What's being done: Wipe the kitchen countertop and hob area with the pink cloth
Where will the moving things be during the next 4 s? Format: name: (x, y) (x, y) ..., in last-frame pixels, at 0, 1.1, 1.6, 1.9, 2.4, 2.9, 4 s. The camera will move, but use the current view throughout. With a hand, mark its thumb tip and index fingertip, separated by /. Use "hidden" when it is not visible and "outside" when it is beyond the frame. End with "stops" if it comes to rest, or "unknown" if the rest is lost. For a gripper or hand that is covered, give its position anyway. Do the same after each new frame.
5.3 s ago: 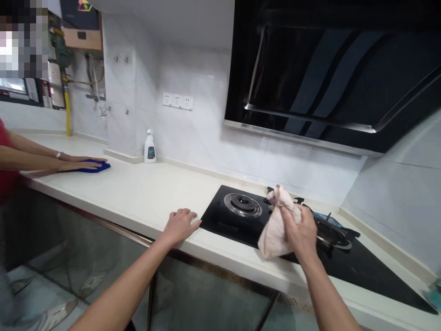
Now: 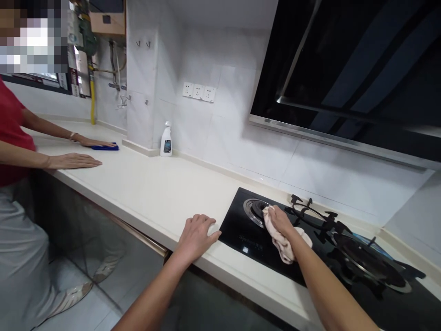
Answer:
pink cloth: (284, 236) (291, 269) (251, 241) (263, 244) (258, 249) (268, 252) (271, 250)
right hand: (263, 214)/(266, 209) (278, 243)/(285, 246) (252, 216)/(253, 223) (268, 220)/(267, 220) (255, 254)/(266, 234) (274, 253)/(275, 237) (279, 252)/(283, 246)

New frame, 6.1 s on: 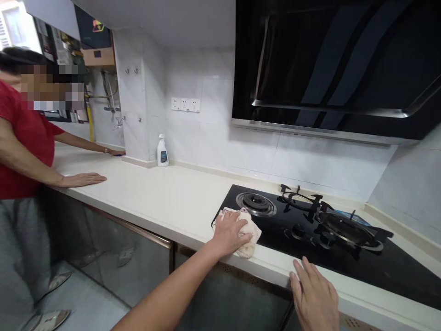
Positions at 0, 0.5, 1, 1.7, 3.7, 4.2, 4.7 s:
pink cloth: (239, 232) (192, 214) (201, 235) (256, 259) (200, 222) (219, 194) (234, 208)
left hand: (249, 235)/(246, 224) (197, 212)/(194, 205) (210, 234)/(209, 228) (267, 284)/(262, 255) (208, 221)/(204, 216) (218, 192)/(218, 186) (243, 204)/(237, 198)

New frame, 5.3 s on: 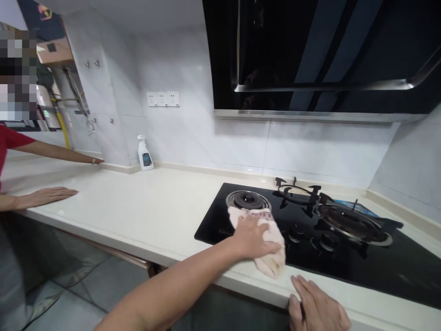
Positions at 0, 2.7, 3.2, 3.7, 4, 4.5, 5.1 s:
pink cloth: (260, 237) (227, 275) (142, 251) (112, 240) (140, 249) (217, 266) (229, 271)
left hand: (281, 248)/(269, 226) (236, 301)/(231, 270) (145, 266)/(143, 238) (112, 250)/(112, 226) (138, 260)/(143, 234) (221, 293)/(223, 259) (237, 301)/(234, 264)

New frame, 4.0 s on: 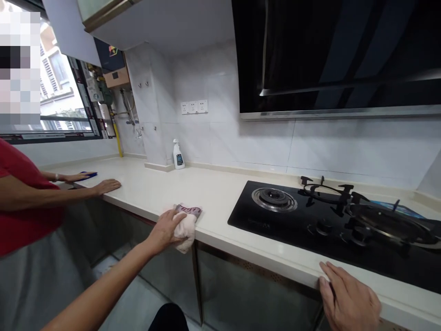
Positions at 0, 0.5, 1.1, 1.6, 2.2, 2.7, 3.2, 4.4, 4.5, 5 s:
pink cloth: (184, 226) (248, 245) (258, 250) (276, 256) (269, 249) (249, 242) (427, 307) (305, 260) (330, 275) (400, 302)
left hand: (184, 234)/(185, 216) (252, 267)/(253, 239) (266, 275)/(263, 244) (287, 289)/(285, 251) (218, 216)/(220, 207) stops
right hand: (323, 279)/(323, 261) (319, 277)/(319, 262) (321, 278)/(321, 263) (319, 276)/(320, 254) (255, 269)/(254, 240) (237, 261)/(237, 236) (395, 312)/(407, 287) (284, 258)/(288, 243) (310, 263)/(313, 248) (365, 262)/(373, 258)

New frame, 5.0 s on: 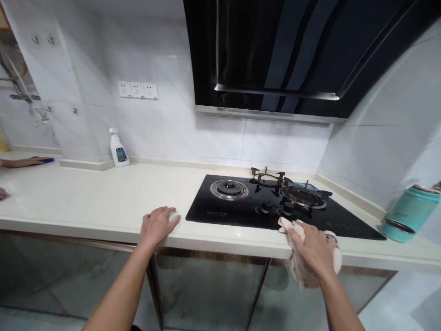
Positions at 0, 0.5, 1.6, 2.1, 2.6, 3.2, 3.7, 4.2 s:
pink cloth: (309, 250) (223, 233) (309, 250) (232, 240) (258, 243) (287, 251) (231, 241) (229, 250)
right hand: (291, 229)/(296, 224) (202, 235)/(207, 224) (295, 239)/(300, 232) (215, 244)/(220, 232) (247, 249)/(247, 237) (272, 239)/(277, 234) (217, 247)/(219, 238) (227, 236)/(228, 233)

